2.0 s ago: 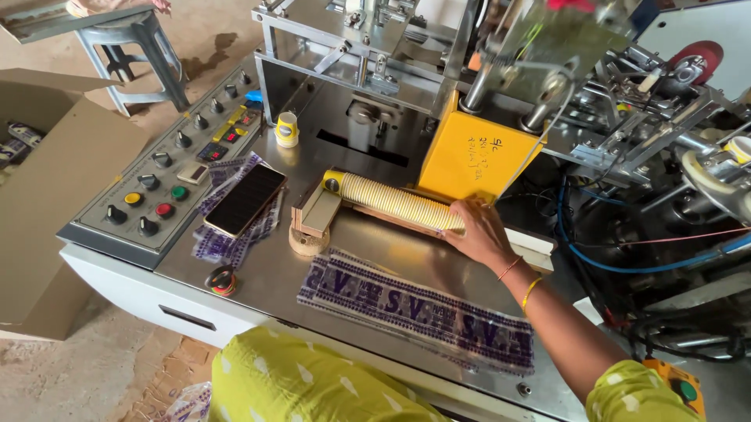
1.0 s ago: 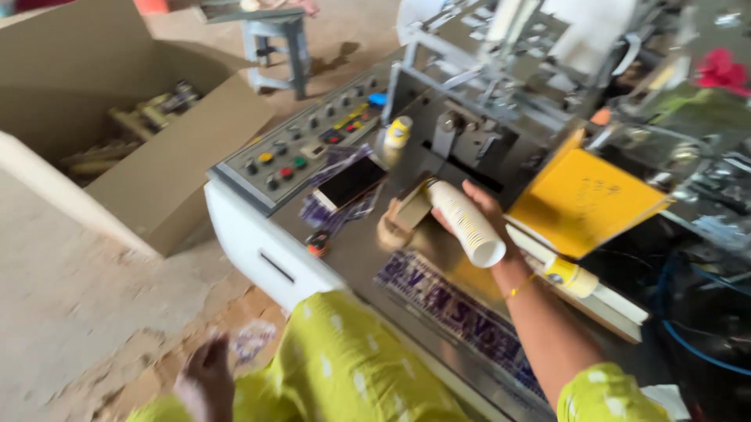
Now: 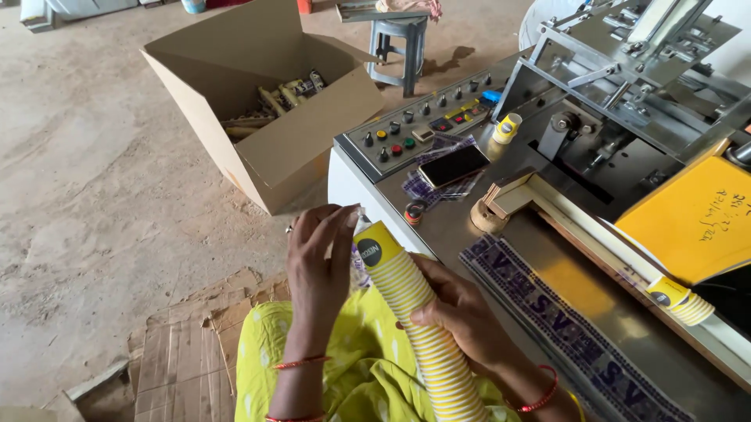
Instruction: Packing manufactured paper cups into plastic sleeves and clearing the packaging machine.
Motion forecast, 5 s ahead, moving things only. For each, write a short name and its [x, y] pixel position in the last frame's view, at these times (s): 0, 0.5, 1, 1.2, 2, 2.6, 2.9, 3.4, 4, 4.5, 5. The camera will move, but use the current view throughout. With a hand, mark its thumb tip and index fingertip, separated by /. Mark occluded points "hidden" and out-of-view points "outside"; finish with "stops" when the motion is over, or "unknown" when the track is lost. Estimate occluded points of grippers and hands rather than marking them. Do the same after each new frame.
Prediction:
long stack of yellow paper cups: [419, 322] [428, 322] [439, 327] [438, 325] [402, 351] [383, 363] [370, 328] [350, 324] [355, 347] [360, 323] [353, 336]
clear plastic sleeve with purple print: [359, 249] [376, 218] [407, 226] [406, 234] [398, 345] [410, 377] [376, 324] [347, 319] [363, 358] [362, 323] [355, 335]
left hand: [351, 219]/[352, 207] [401, 252]/[411, 230] [418, 265]/[425, 247] [418, 280]/[423, 260] outside [411, 362]/[397, 330] [389, 343]/[348, 286] [330, 331]/[319, 299] [355, 400]/[364, 385] [364, 350]/[373, 334] [382, 365]/[383, 340]
right hand: [416, 316]/[400, 263] [430, 295]/[416, 262] [443, 256]/[435, 246] [447, 267]/[441, 257] outside/[479, 411] [406, 365]/[406, 359] [397, 294]/[401, 297] [384, 313]/[376, 304] [396, 324]/[390, 313] [402, 366]/[388, 346] [383, 348]/[368, 336]

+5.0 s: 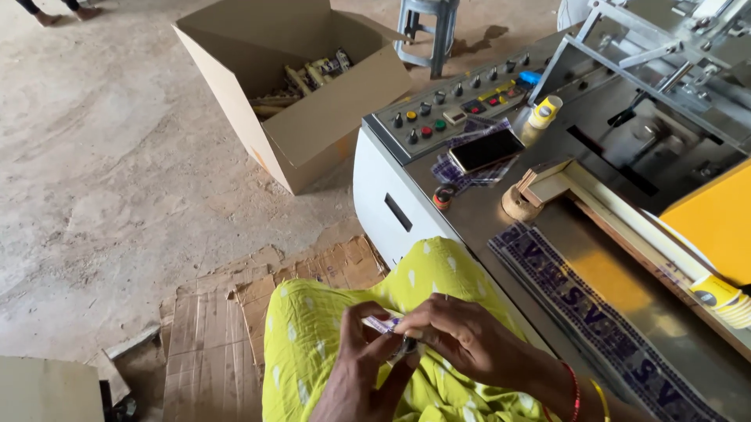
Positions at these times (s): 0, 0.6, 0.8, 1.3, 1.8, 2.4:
clear plastic sleeve with purple print: [387, 326] [403, 333] [393, 325] [399, 320] [396, 326] hidden
left hand: [413, 357]/[414, 333] [399, 341]/[399, 316] [403, 339]/[397, 329] [409, 341]/[411, 342] [378, 326]/[373, 316] [392, 285]/[389, 263]
right hand: [416, 341]/[402, 328] [413, 329]/[409, 298] [409, 339]/[420, 320] [423, 361]/[430, 356] [439, 348]/[460, 361] [441, 353]/[451, 364]

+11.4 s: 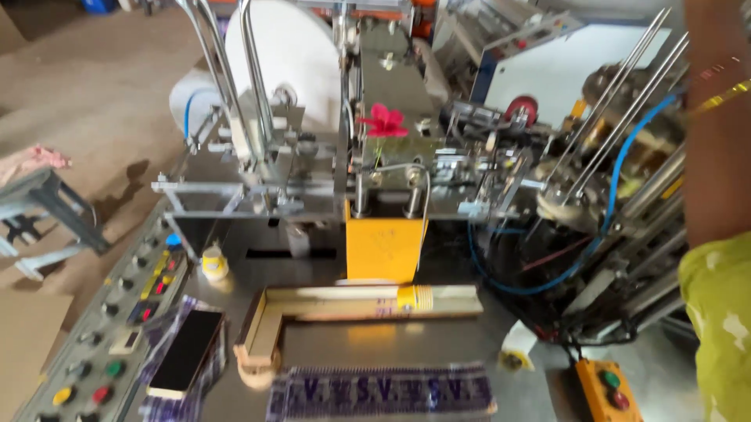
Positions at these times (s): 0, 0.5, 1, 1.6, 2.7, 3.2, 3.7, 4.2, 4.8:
medium stack of yellow paper cups: hidden [500, 291] [328, 307] stops
clear plastic sleeve with purple print: [381, 390] [381, 390] [381, 390] [395, 403] [388, 398] [394, 398] [394, 403] outside outside

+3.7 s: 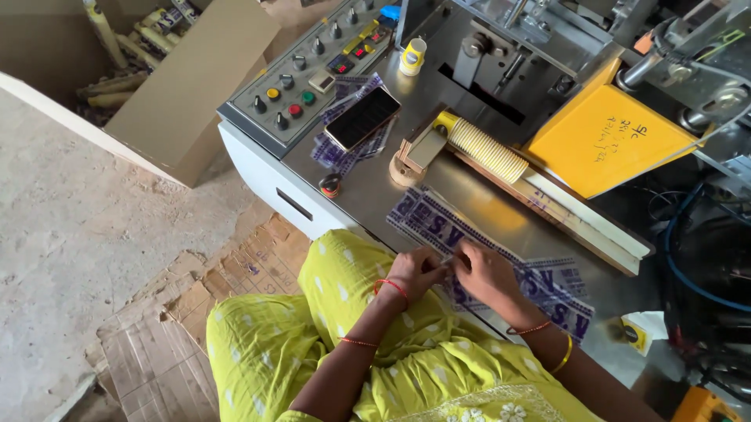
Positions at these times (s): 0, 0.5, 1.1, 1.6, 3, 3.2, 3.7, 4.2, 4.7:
clear plastic sleeve with purple print: [510, 277] [497, 301] [489, 306] [479, 307] stops
single yellow paper cup: hidden hidden hidden outside [602, 213] [556, 204] [533, 183] hidden hidden
single yellow paper cup: hidden hidden hidden hidden hidden hidden hidden [564, 224] [528, 192]
left hand: [445, 273]/[434, 268] [428, 252]/[429, 253] [411, 245]/[412, 245] [400, 243]/[404, 245] [402, 241]/[407, 244] [403, 239]/[408, 242] [405, 239]/[412, 242] [401, 237]/[406, 241] [399, 240]/[404, 244]
right hand: [453, 259]/[461, 257] [444, 261]/[457, 273] [573, 261]/[575, 258] outside [628, 225]/[628, 211] [566, 210]/[580, 204] [567, 211]/[581, 203] [570, 228]/[569, 224] [542, 186]/[535, 186]

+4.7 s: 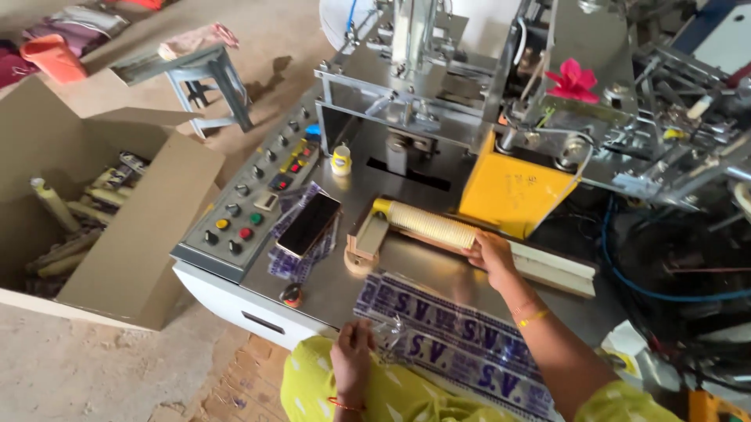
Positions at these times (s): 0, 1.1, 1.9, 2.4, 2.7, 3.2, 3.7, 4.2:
clear plastic sleeve with purple print: [460, 365] [462, 360] [459, 351] [453, 334] [468, 344] stops
right hand: [479, 232]/[474, 233] [484, 336]/[487, 307] [489, 353]/[493, 339] [551, 335]/[551, 327] [626, 326]/[628, 321] [640, 344]/[639, 337] [634, 351]/[636, 349] [608, 373]/[615, 357]

